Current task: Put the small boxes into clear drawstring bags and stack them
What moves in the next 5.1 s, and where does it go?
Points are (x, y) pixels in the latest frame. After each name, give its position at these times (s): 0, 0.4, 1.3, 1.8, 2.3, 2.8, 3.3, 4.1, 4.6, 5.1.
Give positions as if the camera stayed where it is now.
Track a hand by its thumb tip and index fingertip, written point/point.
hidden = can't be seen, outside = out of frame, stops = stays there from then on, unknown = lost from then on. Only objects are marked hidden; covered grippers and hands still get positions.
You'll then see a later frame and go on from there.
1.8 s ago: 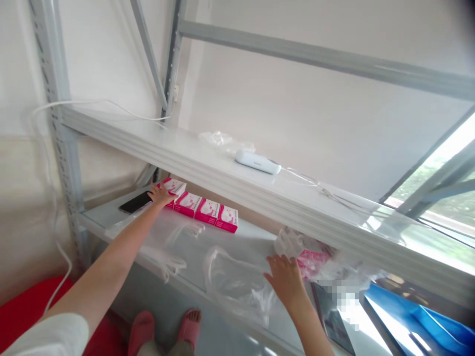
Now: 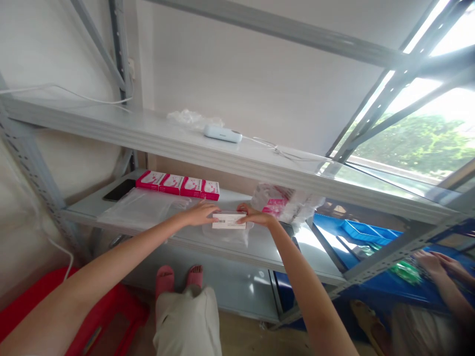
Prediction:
pink and white small box: (229, 219) (228, 212) (229, 212) (231, 214) (234, 217) (231, 229) (238, 237) stops
clear drawstring bag: (227, 230) (227, 230) (226, 217) (232, 217) (235, 213) (229, 222) (231, 231) stops
left hand: (218, 221)/(221, 212) (213, 222)/(227, 219) (239, 230)/(246, 231) (216, 206)/(217, 206) (221, 189)/(217, 190) (220, 193)/(217, 193) (240, 211)/(239, 212) (229, 212)/(229, 213) (229, 214)/(228, 215) (234, 222)/(234, 217)
right hand: (239, 222)/(237, 212) (235, 218)/(235, 207) (237, 219)/(238, 207) (249, 229)/(246, 215) (266, 207)/(264, 209) (254, 200)/(252, 201) (231, 218)/(228, 214) (239, 210)/(232, 214) (239, 213)/(232, 217) (237, 215)/(234, 222)

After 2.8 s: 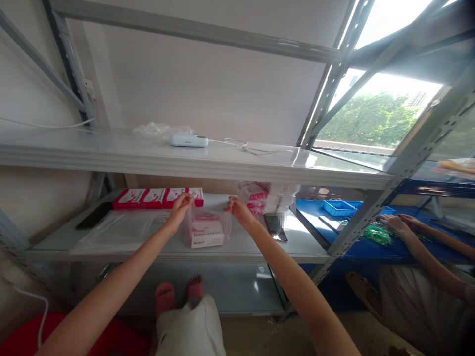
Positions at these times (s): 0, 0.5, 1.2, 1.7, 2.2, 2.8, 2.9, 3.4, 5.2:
pink and white small box: (207, 232) (212, 238) (212, 238) (212, 238) (212, 238) (212, 238) (212, 238) (212, 238) (257, 192)
clear drawstring bag: (208, 225) (211, 233) (211, 234) (212, 236) (213, 236) (209, 237) (209, 237) (207, 236) (254, 193)
left hand: (195, 198)/(194, 200) (218, 213)/(217, 213) (209, 216)/(210, 217) (209, 217)/(209, 219) (216, 225)/(216, 219) (212, 221)/(213, 223) (207, 217)/(209, 220) (192, 220)/(195, 223) (249, 190)/(247, 193)
right hand: (231, 199)/(230, 201) (211, 221)/(208, 218) (218, 212)/(213, 217) (217, 215)/(213, 220) (216, 217)/(215, 224) (215, 223)/(209, 222) (217, 223)/(211, 222) (223, 249)/(216, 249) (269, 190)/(266, 190)

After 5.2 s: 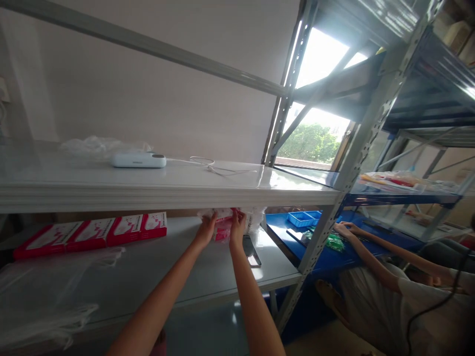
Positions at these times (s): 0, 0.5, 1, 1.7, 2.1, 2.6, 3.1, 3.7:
clear drawstring bag: hidden hidden hidden hidden outside (2, 315) (133, 277) (150, 288)
left hand: (216, 213)/(214, 216) (223, 229)/(221, 217) (223, 229)/(224, 219) outside (52, 318)/(69, 306) (25, 300)/(34, 297) (83, 261)/(85, 262) (93, 312)/(102, 295)
right hand: (237, 211)/(235, 211) (233, 219)/(234, 211) (228, 232)/(236, 221) (202, 273)/(202, 261) (202, 272)/(202, 261) (202, 272)/(202, 261) (180, 274)/(175, 257) (185, 276)/(182, 275)

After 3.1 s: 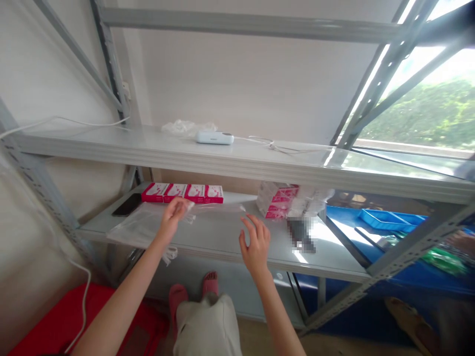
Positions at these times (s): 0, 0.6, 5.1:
clear drawstring bag: (212, 223) (218, 236) (236, 233)
left hand: (187, 204)/(186, 206) (194, 236)/(196, 228) (235, 245)/(239, 233)
right hand: (245, 231)/(241, 218) (244, 236)/(241, 235) (240, 231)/(237, 228)

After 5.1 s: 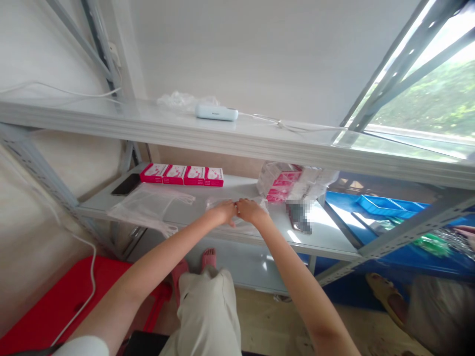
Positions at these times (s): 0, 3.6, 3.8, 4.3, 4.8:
pink and white small box: (215, 176) hidden hidden hidden (215, 187)

